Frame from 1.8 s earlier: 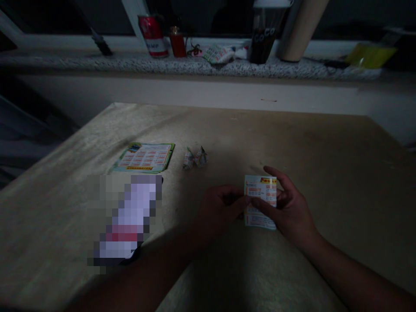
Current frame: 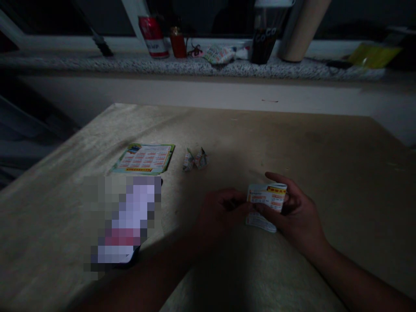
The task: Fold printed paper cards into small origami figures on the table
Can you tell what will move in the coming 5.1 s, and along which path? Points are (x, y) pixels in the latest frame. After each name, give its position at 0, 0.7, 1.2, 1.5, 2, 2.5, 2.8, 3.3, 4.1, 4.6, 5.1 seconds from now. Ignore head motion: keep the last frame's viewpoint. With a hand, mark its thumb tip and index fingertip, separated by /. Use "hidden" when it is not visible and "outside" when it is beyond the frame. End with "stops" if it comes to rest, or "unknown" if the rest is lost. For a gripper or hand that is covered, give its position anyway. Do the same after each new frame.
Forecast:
folded printed paper card: (265, 206) (258, 200) (254, 199) (253, 198) (252, 195) (251, 195) (249, 194) (250, 193) (244, 185) stops
left hand: (255, 206)/(252, 207) (246, 196)/(246, 197) (244, 195)/(245, 194) (242, 194)/(244, 193) (241, 192)/(243, 191) (241, 192)/(242, 191) (239, 190)/(240, 189) (239, 190)/(241, 189) (232, 182)/(232, 181) (234, 182)/(233, 182) (234, 184)/(233, 185)
right hand: (257, 203)/(266, 177) (264, 197)/(270, 176) (270, 195)/(265, 189) (269, 195)/(266, 201) (269, 194)/(266, 207) (265, 197)/(263, 207) (264, 198)/(262, 205) (263, 199)/(263, 210) (263, 200)/(266, 212) (263, 200)/(267, 217) (265, 203)/(254, 212)

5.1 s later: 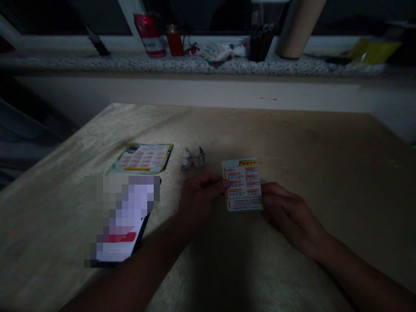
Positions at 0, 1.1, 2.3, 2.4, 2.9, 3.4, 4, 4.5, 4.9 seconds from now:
folded printed paper card: (242, 185) (259, 208) (260, 212) (263, 214) (255, 203) (256, 205) (258, 205) (257, 201) (250, 193)
left hand: (231, 182)/(231, 184) (245, 201)/(244, 202) (247, 204)/(245, 205) (248, 206)/(246, 207) (242, 198)/(238, 199) (242, 199)/(240, 199) (244, 199)/(241, 199) (243, 199)/(239, 198) (237, 189)/(235, 188)
right hand: (263, 201)/(252, 210) (274, 199)/(272, 206) (275, 196)/(274, 204) (278, 196)/(276, 203) (303, 176)/(304, 197) (297, 177)/(305, 197) (278, 199)/(280, 203) (271, 200)/(277, 202) (274, 196)/(275, 192)

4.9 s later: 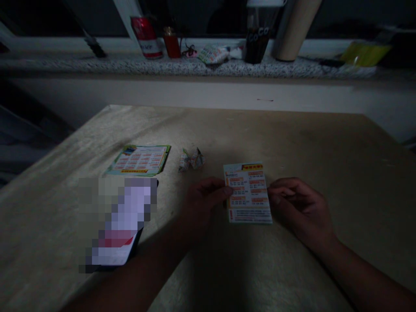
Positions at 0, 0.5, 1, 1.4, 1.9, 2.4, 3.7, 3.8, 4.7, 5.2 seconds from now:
folded printed paper card: (248, 194) (251, 205) (253, 193) (248, 202) (250, 209) (254, 208) (253, 205) (253, 207) (256, 209) (253, 214)
left hand: (234, 190)/(232, 189) (239, 195)/(238, 194) (239, 194)/(236, 189) (238, 200)/(233, 197) (246, 213)/(245, 202) (248, 214)/(248, 213) (243, 205)/(243, 201) (246, 208)/(246, 207) (246, 215)/(246, 224) (246, 213)/(244, 219)
right hand: (271, 196)/(272, 192) (269, 207)/(267, 195) (265, 197)/(265, 192) (257, 202)/(258, 181) (259, 209)/(256, 190) (257, 210)/(256, 208) (260, 205)/(259, 203) (258, 207)/(257, 203) (267, 194)/(267, 198) (262, 203)/(261, 198)

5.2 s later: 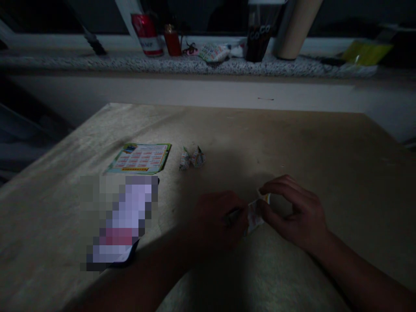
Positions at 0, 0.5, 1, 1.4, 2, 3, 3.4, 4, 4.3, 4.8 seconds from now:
folded printed paper card: (254, 211) (253, 208) (253, 205) (257, 207) (255, 206) (254, 187) (255, 180) (260, 189) (263, 188) (253, 187)
left hand: (247, 211)/(245, 216) (247, 207)/(242, 214) (236, 201)/(238, 187) (251, 211)/(253, 216) (248, 209)/(250, 212) (236, 186)/(239, 196) (239, 194)/(236, 199) (237, 196)/(233, 192) (235, 196)/(231, 187) (245, 198)/(242, 191)
right hand: (263, 201)/(262, 196) (259, 212)/(259, 214) (266, 208)/(263, 212) (265, 205)/(266, 207) (266, 203)/(264, 202) (273, 197)/(270, 200) (262, 196)/(261, 186) (262, 201)/(262, 199) (264, 201)/(266, 200) (265, 196)/(268, 200)

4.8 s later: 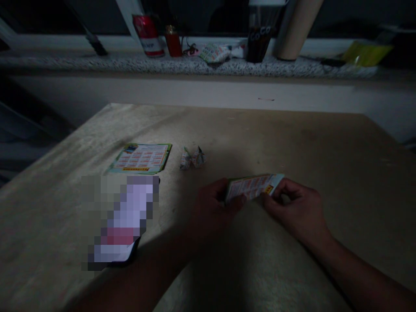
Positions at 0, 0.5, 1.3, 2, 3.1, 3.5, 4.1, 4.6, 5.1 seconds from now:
folded printed paper card: (254, 187) (250, 189) (251, 197) (254, 198) (254, 198) (254, 199) (253, 203) (250, 234) (253, 197)
left hand: (246, 197)/(243, 191) (245, 194)/(243, 189) (242, 190)/(240, 194) (240, 187)/(242, 194) (240, 188)/(242, 196) (240, 188)/(241, 198) (245, 197)/(240, 190) (245, 228)/(240, 234) (249, 197)/(247, 196)
right hand: (265, 196)/(269, 200) (262, 194)/(266, 198) (271, 190)/(271, 201) (274, 188)/(273, 198) (273, 188)/(273, 195) (274, 188)/(273, 196) (269, 191)/(269, 200) (253, 213)/(261, 223) (257, 203)/(262, 200)

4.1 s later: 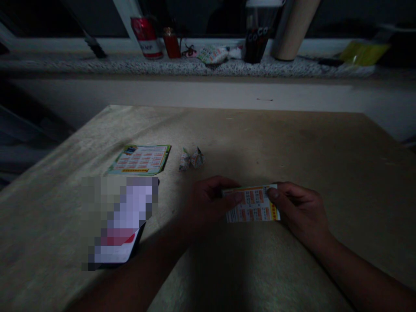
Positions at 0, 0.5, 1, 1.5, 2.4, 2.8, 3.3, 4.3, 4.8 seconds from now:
folded printed paper card: (252, 204) (249, 234) (252, 198) (256, 204) (250, 203) (250, 213) (252, 217) stops
left hand: (243, 197)/(239, 191) (245, 228)/(239, 235) (247, 197)/(246, 197) (252, 203)/(251, 200) (246, 204)/(246, 201) (248, 210)/(250, 203) (251, 215)/(251, 211) stops
right hand: (267, 192)/(267, 201) (252, 214)/(260, 224) (256, 203)/(261, 201) (261, 200)/(269, 202) (270, 195)/(266, 192) (274, 187)/(274, 185) (274, 187)/(278, 186) (263, 197)/(270, 195) (264, 196)/(267, 193)

